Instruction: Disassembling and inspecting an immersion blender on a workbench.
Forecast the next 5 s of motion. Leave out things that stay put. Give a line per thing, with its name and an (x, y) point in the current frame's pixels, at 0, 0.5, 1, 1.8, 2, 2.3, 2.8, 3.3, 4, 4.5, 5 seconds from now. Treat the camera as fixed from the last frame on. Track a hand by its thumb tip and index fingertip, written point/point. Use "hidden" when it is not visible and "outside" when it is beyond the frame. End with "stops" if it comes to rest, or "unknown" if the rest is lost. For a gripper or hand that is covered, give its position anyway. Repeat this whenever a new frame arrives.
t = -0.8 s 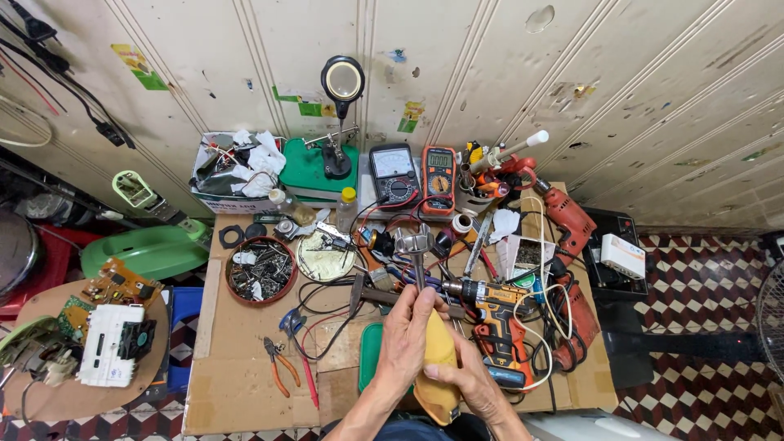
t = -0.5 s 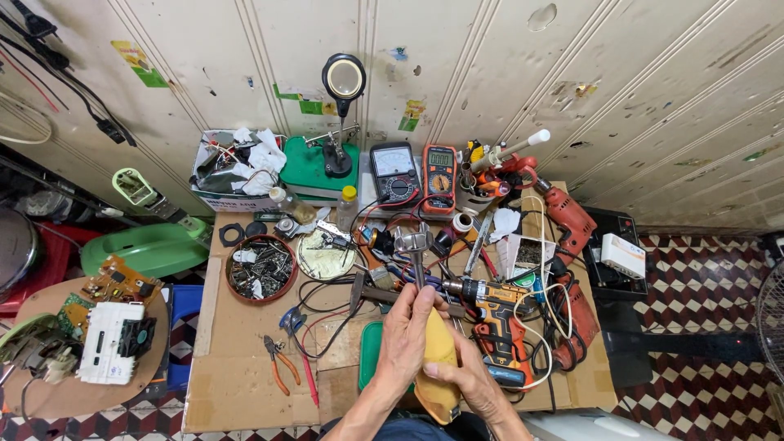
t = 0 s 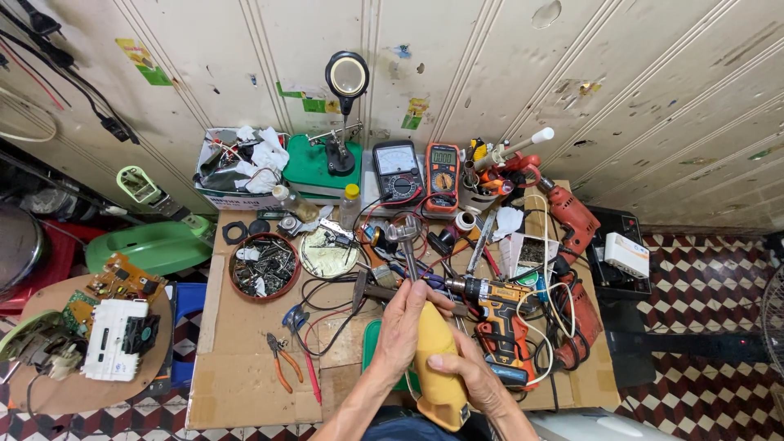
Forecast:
yellow immersion blender: (431, 331) (396, 305) (373, 299) (392, 309) (405, 303) (435, 311) (447, 318) (440, 325) (437, 334) (436, 334) (429, 333)
left hand: (418, 284)/(435, 300) (357, 260)/(378, 271) (325, 261)/(349, 267) (349, 269)/(372, 275) (374, 271)/(392, 279) (415, 284)/(422, 288) (439, 289)/(437, 291) (428, 287)/(435, 288) (420, 284)/(429, 298) (418, 283)/(427, 293) (402, 278)/(415, 295)
right hand: (437, 359)/(419, 327) (459, 310)/(411, 322) (458, 334)/(423, 326) (454, 341)/(426, 331) (460, 330)/(432, 319) (469, 324)/(435, 310) (465, 336)/(436, 321) (467, 338)/(438, 326) (463, 355)/(435, 347) stops

